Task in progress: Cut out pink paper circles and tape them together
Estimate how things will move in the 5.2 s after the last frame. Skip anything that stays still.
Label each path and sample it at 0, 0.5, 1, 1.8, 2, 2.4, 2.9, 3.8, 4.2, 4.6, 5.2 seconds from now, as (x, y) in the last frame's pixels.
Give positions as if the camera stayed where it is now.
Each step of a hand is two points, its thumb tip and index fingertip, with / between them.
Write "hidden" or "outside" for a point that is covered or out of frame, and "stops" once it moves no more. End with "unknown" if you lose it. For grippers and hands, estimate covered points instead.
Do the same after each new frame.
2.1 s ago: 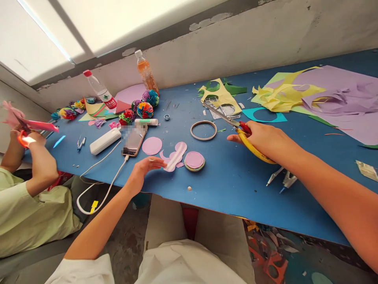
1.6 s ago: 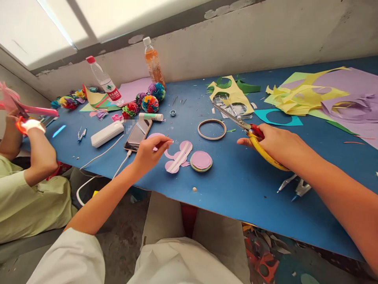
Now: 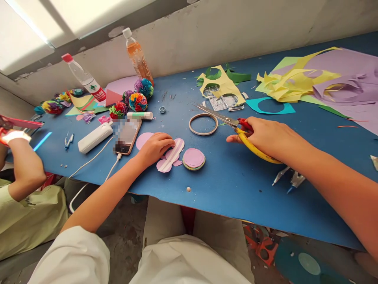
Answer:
scissors with yellow and red handles: (236, 126) (235, 127) (237, 126) (236, 126) (237, 126) (241, 122) (295, 110) (240, 125) (303, 101) (253, 120) (224, 148)
taped chain of pink paper circles: (171, 155) (170, 156) (174, 156) (158, 162) (156, 156) (177, 140) (218, 127) (176, 103) (233, 133) (177, 86) (176, 93)
left hand: (174, 143)/(175, 146) (167, 147)/(177, 147) (174, 144)/(171, 141) (165, 163)/(162, 148) (162, 157)/(157, 151) (179, 143)/(180, 151) (195, 135)/(186, 112) (180, 115)/(178, 113) (221, 148)/(216, 139) (175, 115)/(176, 116) (173, 120)/(173, 129)
right hand: (223, 133)/(244, 133) (223, 135)/(243, 134) (222, 132)/(242, 132) (222, 133)/(239, 132) (222, 133)/(239, 132) (230, 133)/(233, 141) (233, 143)/(247, 142) (240, 148)/(226, 141) (231, 132)/(254, 132) (268, 152)/(228, 142) (212, 168)/(215, 158)

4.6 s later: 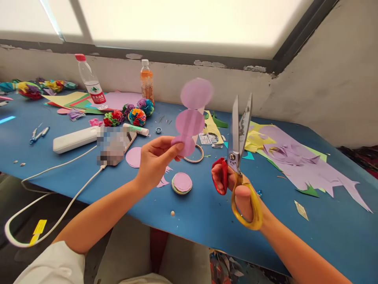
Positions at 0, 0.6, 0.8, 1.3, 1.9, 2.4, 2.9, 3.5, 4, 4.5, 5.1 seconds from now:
scissors with yellow and red handles: (236, 162) (209, 177) (211, 178) (209, 181) (209, 183) (209, 184) (208, 185) (208, 186) (205, 182) stops
taped chain of pink paper circles: (190, 122) (188, 128) (195, 133) (188, 134) (192, 134) (193, 134) (195, 134) (195, 136) (195, 138) (190, 139) (176, 150)
left hand: (185, 144)/(182, 143) (184, 148)/(178, 153) (190, 154)/(183, 159) (191, 155)/(182, 163) (188, 157)/(181, 161) (186, 156)/(182, 159) (183, 153)/(179, 155) (181, 150)/(177, 154) (178, 148)/(176, 151) (170, 142)/(173, 144) (174, 150)/(173, 147)
right hand: (248, 189)/(214, 173) (201, 193)/(200, 184) (214, 211)/(201, 185) (214, 202)/(202, 189) (202, 179)/(202, 193) (199, 190)/(202, 195) (197, 195)/(205, 196) (196, 189)/(205, 198) (204, 210)/(205, 193) unknown

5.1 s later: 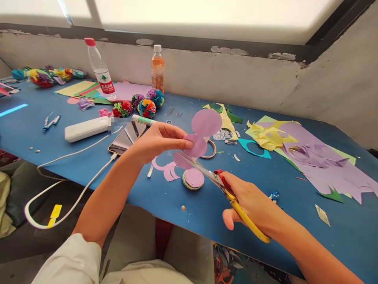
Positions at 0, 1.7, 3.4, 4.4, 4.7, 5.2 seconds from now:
taped chain of pink paper circles: (195, 144) (179, 121) (170, 126) (194, 145) (195, 147) (196, 148)
left hand: (193, 144)/(191, 142) (186, 124)/(182, 122) (189, 129)/(188, 130) (209, 147)/(200, 150) (209, 148)/(199, 152) (210, 151)/(204, 151)

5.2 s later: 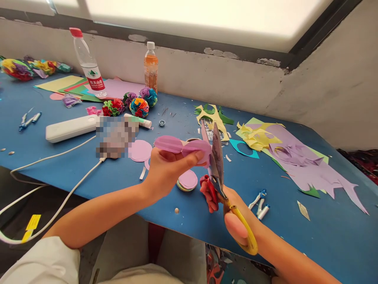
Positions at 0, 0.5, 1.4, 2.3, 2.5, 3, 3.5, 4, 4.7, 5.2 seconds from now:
scissors with yellow and red handles: (217, 183) (217, 184) hidden (207, 170) (205, 171) (220, 156) (217, 160) (216, 160) (218, 157) (220, 158)
taped chain of pink paper circles: (190, 150) (190, 150) (187, 144) (173, 166) (174, 164) (167, 152) (167, 154) (166, 153) (166, 153) (166, 157)
left hand: (204, 152)/(198, 153) (201, 151)/(195, 156) (195, 145)/(193, 149) (184, 159)/(184, 161) (181, 150)/(180, 154) (163, 144)/(163, 143) (163, 152)/(161, 151) (162, 157)/(162, 154) (157, 157)/(162, 157) (156, 157)/(170, 155)

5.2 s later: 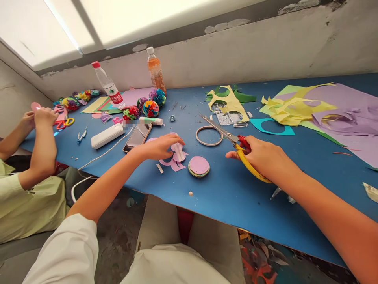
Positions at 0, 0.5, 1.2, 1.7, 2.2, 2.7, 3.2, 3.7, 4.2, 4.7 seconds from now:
scissors with yellow and red handles: (235, 142) (236, 140) (290, 119) (243, 141) (233, 145) (229, 151) (227, 151) (227, 152) (229, 153) (233, 155)
taped chain of pink paper circles: (178, 149) (177, 149) (227, 141) (207, 165) (189, 120) (192, 126) (197, 131) (197, 132) stops
left hand: (169, 151)/(182, 147) (174, 152)/(177, 147) (224, 155)/(221, 144) (213, 166)/(209, 166) (189, 115)/(189, 124) (196, 121)/(192, 133) (203, 127)/(195, 139) (203, 128)/(196, 141) (202, 127)/(196, 139) (200, 129)/(190, 141)
right hand: (223, 150)/(240, 150) (225, 149)/(244, 151) (242, 147)/(258, 150) (221, 167)/(235, 162) (232, 138)/(226, 155) (220, 153)/(222, 162) (224, 164)/(224, 165) (228, 151)/(225, 166) (223, 148)/(225, 166) (226, 154)/(228, 170)

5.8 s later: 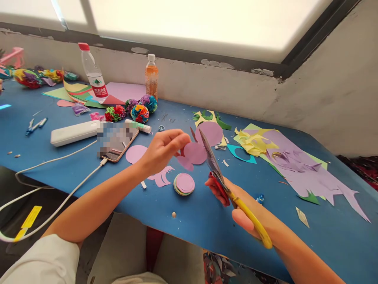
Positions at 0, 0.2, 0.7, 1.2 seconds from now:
scissors with yellow and red handles: (218, 177) (213, 180) (208, 184) (214, 175)
taped chain of pink paper circles: (197, 151) (192, 150) (179, 161) (180, 139)
left hand: (193, 135)/(189, 148) (187, 127)/(190, 138) (188, 152)/(186, 153) (179, 121)/(177, 123)
right hand: (223, 177)/(209, 189) (209, 190)/(212, 193) (217, 210)/(211, 194) (210, 197)/(215, 182)

